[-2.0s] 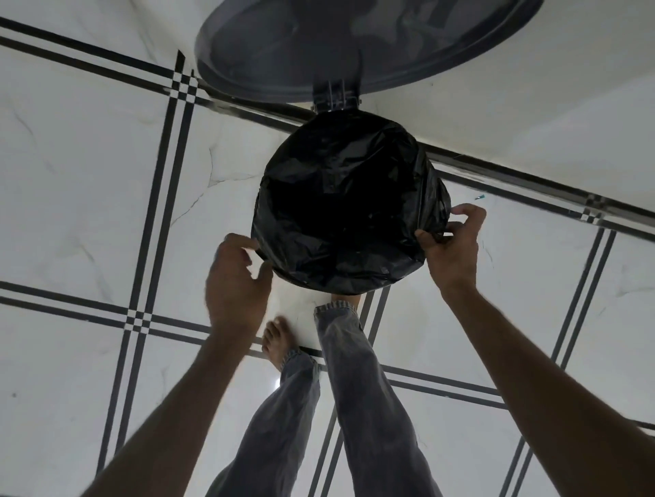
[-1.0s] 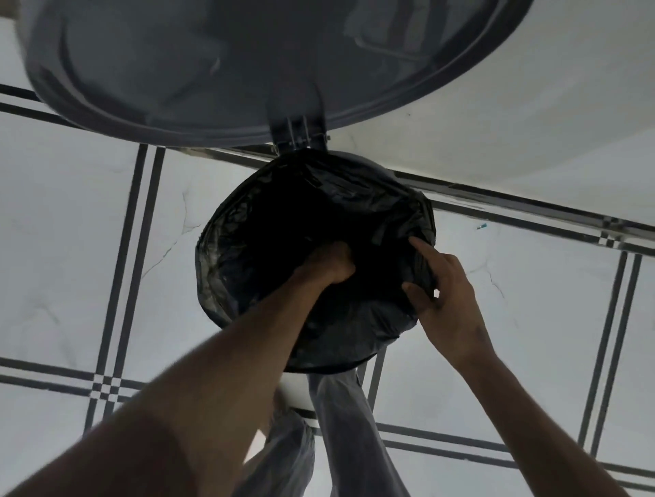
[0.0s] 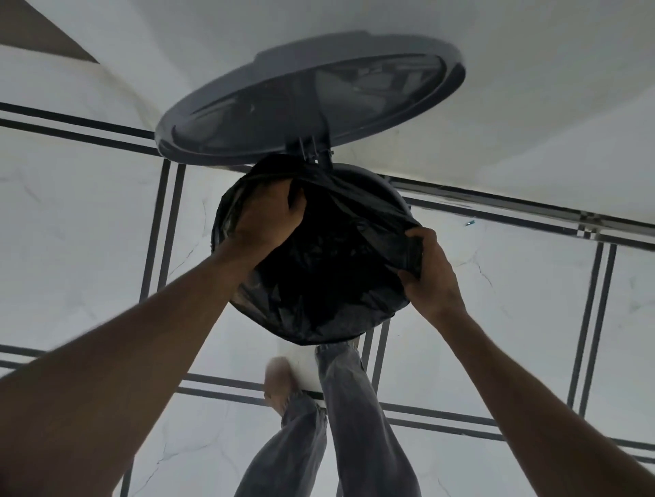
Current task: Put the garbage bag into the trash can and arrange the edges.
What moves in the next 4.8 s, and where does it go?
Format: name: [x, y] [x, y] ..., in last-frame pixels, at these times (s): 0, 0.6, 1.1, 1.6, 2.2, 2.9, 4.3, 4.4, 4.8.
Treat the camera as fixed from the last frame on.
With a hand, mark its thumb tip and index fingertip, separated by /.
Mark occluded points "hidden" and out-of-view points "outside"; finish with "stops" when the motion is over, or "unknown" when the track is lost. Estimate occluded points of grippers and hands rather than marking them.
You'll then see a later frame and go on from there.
black garbage bag: [319, 251] [320, 246] [327, 243] [329, 245] [332, 247] [335, 252] [333, 248] stops
left hand: [301, 190]/[298, 178] [278, 193]/[292, 189] [263, 179]/[289, 183] [266, 166]/[278, 176] [260, 196]/[263, 187] [250, 237]/[271, 233] [248, 280]/[258, 272] [266, 296]/[259, 273] [268, 315]/[254, 305]
right hand: [409, 275]/[409, 236] [400, 179]/[380, 162] [383, 171]/[369, 169] [372, 176]/[375, 181] [384, 186]/[383, 182] [410, 210]/[399, 208] [420, 227]/[413, 225] [422, 238]/[413, 231] [422, 249]/[426, 246]

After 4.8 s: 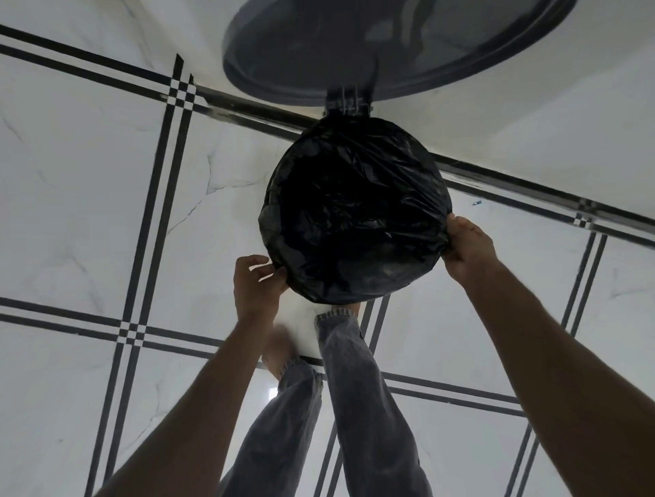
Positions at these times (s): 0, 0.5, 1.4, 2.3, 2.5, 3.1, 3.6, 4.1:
left hand: [285, 274]/[271, 263] [287, 269]/[298, 269] [375, 176]/[358, 155] [318, 136]/[323, 126] [318, 121]/[317, 145] [313, 116]/[311, 142] [281, 174]/[294, 171] [270, 205]/[281, 200]
right hand: [444, 219]/[447, 217] [439, 235]/[444, 229] [464, 169]/[441, 161] [421, 138]/[425, 135] [432, 143]/[414, 129] [411, 110]/[399, 130] [418, 153]/[417, 156] [438, 179]/[428, 202]

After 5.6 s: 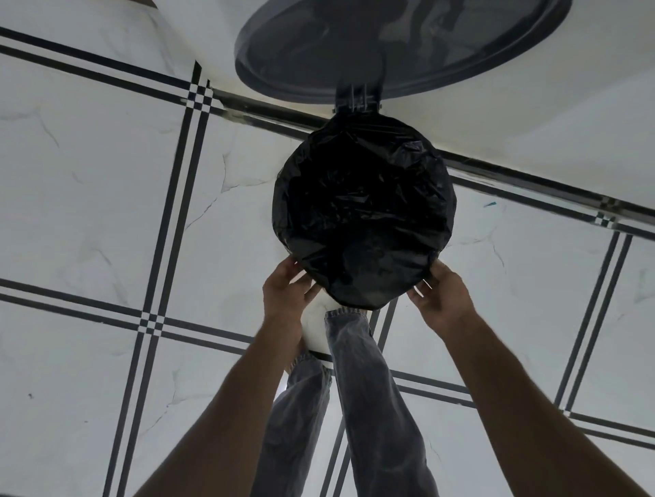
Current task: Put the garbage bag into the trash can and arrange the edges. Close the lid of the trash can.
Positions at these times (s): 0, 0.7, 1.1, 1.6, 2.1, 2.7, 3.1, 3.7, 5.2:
black garbage bag: [364, 208] [373, 200] [367, 200] [366, 198] [369, 202] [367, 203] [371, 202] [378, 207] hidden
gray trash can lid: [402, 33] [402, 33] [402, 33] [402, 33] [402, 33] [402, 33] [402, 33] [402, 33] [356, 203]
left hand: [309, 282]/[306, 255] [283, 240]/[290, 242] [289, 247]/[283, 240] [261, 223]/[271, 216] [272, 192]/[281, 213] [271, 201]/[286, 214] [269, 195]/[291, 206] [236, 144]/[241, 142] [321, 273]/[305, 229]
right hand: [424, 261]/[417, 254] [454, 222]/[436, 222] [445, 236]/[443, 218] [452, 185]/[450, 182] [454, 165]/[436, 183] [447, 168]/[431, 185] [483, 155]/[434, 201] [545, 99]/[534, 92] [376, 302]/[389, 256]

